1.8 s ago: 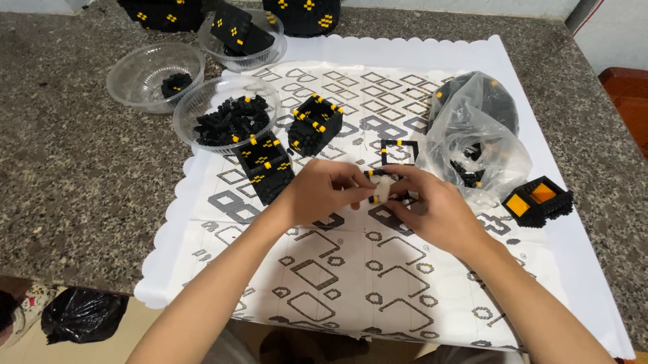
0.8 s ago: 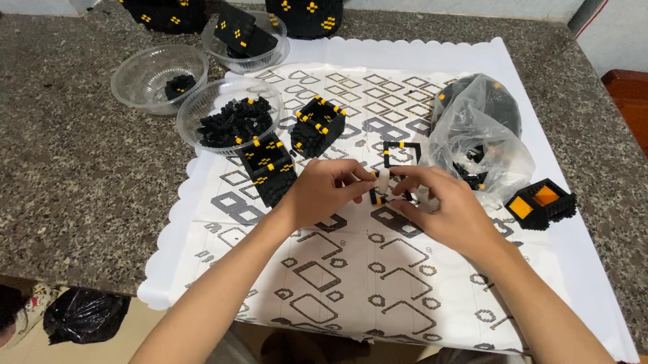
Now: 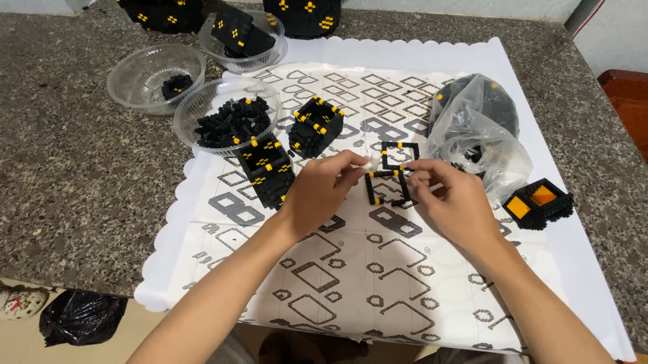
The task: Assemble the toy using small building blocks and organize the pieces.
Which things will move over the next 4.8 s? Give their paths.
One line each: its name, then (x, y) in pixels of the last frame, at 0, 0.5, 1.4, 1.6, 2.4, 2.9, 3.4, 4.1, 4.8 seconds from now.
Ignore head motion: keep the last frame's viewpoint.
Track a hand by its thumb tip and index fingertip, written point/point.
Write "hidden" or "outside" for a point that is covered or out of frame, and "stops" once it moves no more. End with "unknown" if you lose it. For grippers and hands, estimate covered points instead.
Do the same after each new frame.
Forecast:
black and yellow square brick frame: (388, 188) (387, 188) (387, 187) (386, 185) (383, 185) (386, 185) (397, 163) (406, 170) (403, 167)
small white plastic hammer: (371, 164) (372, 160) (378, 185) (378, 184) (361, 160) hidden hidden hidden hidden
left hand: (358, 170)/(367, 167) (363, 166)/(370, 161) (365, 191)/(367, 190) (363, 188)/(367, 191) (352, 173)/(360, 165) (374, 201)/(373, 189) (373, 179)/(378, 173) (385, 186)/(387, 168) (388, 186)/(389, 169)
right hand: (416, 186)/(407, 168) (416, 186)/(406, 170) (416, 187)/(405, 170) (415, 188)/(404, 171) (399, 200)/(393, 189) (412, 187)/(404, 174) (426, 176)/(431, 155) (398, 196)/(412, 160) (397, 196)/(411, 156)

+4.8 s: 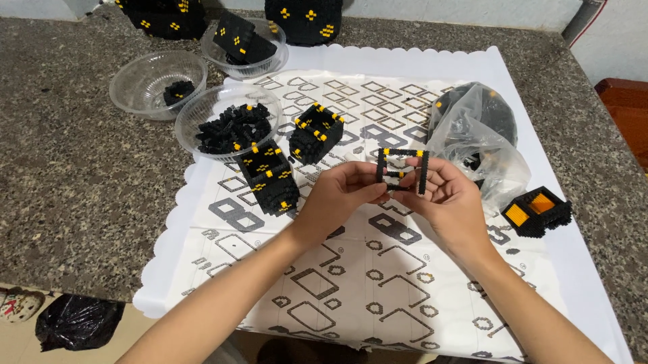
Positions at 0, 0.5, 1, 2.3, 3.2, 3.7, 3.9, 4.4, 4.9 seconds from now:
black and yellow square brick frame: (402, 172) (401, 171) (401, 171) (403, 180) (402, 180) (402, 181) (401, 182) (389, 195) (389, 197)
small white plastic hammer: hidden hidden hidden hidden hidden hidden hidden (364, 168) (372, 180)
left hand: (387, 190)/(388, 174) (387, 189)/(388, 176) (386, 189)/(386, 175) (384, 194)/(383, 183) (385, 197)/(381, 186) (384, 199)/(381, 187) (383, 196)/(381, 182) (358, 180)/(358, 164) (363, 179)/(369, 175)
right hand: (396, 200)/(410, 161) (396, 200)/(409, 162) (397, 200)/(408, 162) (392, 205)/(403, 171) (395, 203)/(403, 170) (395, 204)/(401, 169) (399, 190)/(407, 161) (412, 191)/(407, 176) (394, 213)/(388, 186)

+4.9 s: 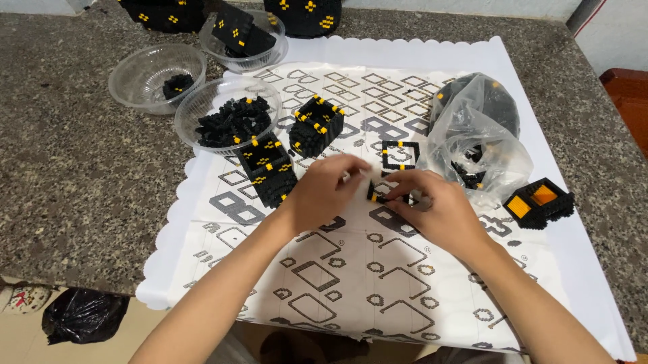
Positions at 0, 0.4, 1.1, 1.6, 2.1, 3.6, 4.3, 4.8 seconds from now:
small white plastic hammer: (372, 174) (385, 181) (381, 182) (380, 182) (387, 183) (374, 164) (373, 164) (386, 162)
left hand: (362, 173)/(368, 168) (372, 183)/(375, 185) (369, 184)/(375, 181) (370, 183)/(374, 180) (376, 184)/(381, 181) (367, 168)/(372, 166) (368, 168)/(365, 173) (379, 165)/(380, 166)
right hand: (393, 207)/(388, 180) (392, 209)/(388, 176) (391, 210)/(384, 178) (407, 189)/(400, 169) (403, 193)/(397, 175) (403, 192)/(395, 174) stops

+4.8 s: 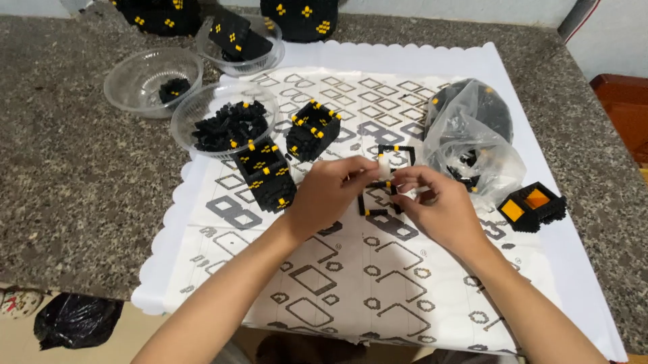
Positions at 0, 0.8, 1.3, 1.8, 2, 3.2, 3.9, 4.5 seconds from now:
black and yellow square brick frame: (378, 198) (377, 198) (376, 200) (382, 182) (381, 182) (377, 186) (379, 183) (383, 180)
small white plastic hammer: (384, 167) (369, 162) (362, 170) hidden hidden hidden hidden hidden
left hand: (377, 170)/(377, 171) (355, 168)/(363, 159) (349, 172)/(357, 162) (361, 175)/(363, 163) (360, 173)/(362, 159) (357, 178)/(360, 166) (359, 176)/(360, 163) (359, 172)/(360, 159)
right hand: (396, 199)/(393, 175) (394, 199)/(390, 177) (390, 219)/(388, 178) (395, 204)/(396, 162) (395, 205)/(399, 157) (469, 173)/(467, 158) (463, 159)/(460, 155) (435, 162)/(431, 158)

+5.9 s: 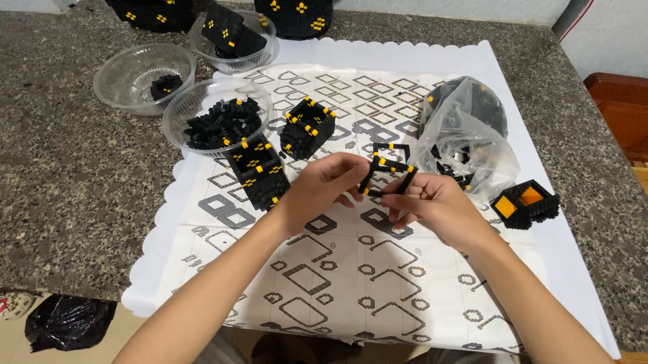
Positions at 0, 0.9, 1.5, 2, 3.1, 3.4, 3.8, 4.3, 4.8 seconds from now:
black and yellow square brick frame: (387, 180) (381, 176) (380, 168) (371, 153) (380, 161) stops
left hand: (365, 169)/(367, 167) (372, 193)/(372, 185) (374, 186)/(374, 178) (367, 174)/(366, 166) (374, 180)/(374, 171) stops
right hand: (389, 201)/(384, 195) (390, 209)/(392, 195) (392, 204)/(392, 189) (391, 191)/(390, 179) (394, 188)/(401, 169) (394, 186)/(403, 166) (393, 188)/(405, 159) stops

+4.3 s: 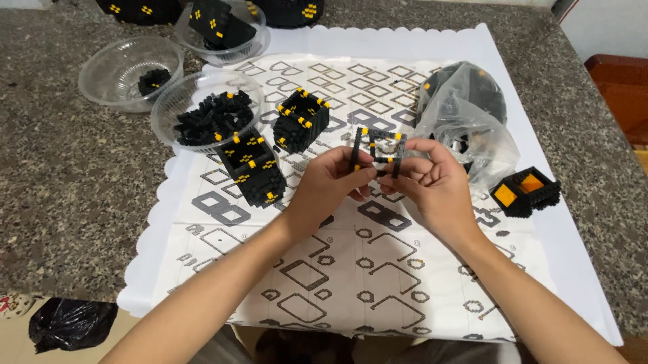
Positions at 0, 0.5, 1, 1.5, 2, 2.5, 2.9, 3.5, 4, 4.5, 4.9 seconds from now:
black and yellow square brick frame: (377, 154) (376, 152) (378, 155) (386, 159) (368, 184) (371, 185) (369, 187) stops
small white plastic hammer: hidden hidden hidden hidden (345, 148) (380, 179) (378, 179) (360, 163) (362, 179) (361, 155) (359, 157)
left hand: (373, 173)/(372, 165) (372, 173)/(371, 165) (373, 175)/(370, 166) (380, 175)/(368, 166) (330, 157)/(335, 148) (364, 181)/(369, 185) (364, 180)/(370, 185) (347, 171)/(355, 169) (347, 185)/(353, 189) (355, 163)/(354, 168) (351, 161)/(351, 170)
right hand: (391, 181)/(404, 147) (391, 183)/(402, 147) (388, 189)/(404, 145) (394, 177)/(399, 154) (388, 194)/(391, 161) (398, 192)/(386, 170) (393, 191)/(385, 171) (385, 199)/(377, 181) (386, 201)/(379, 182) (391, 187)/(384, 168) (396, 185)/(388, 167)

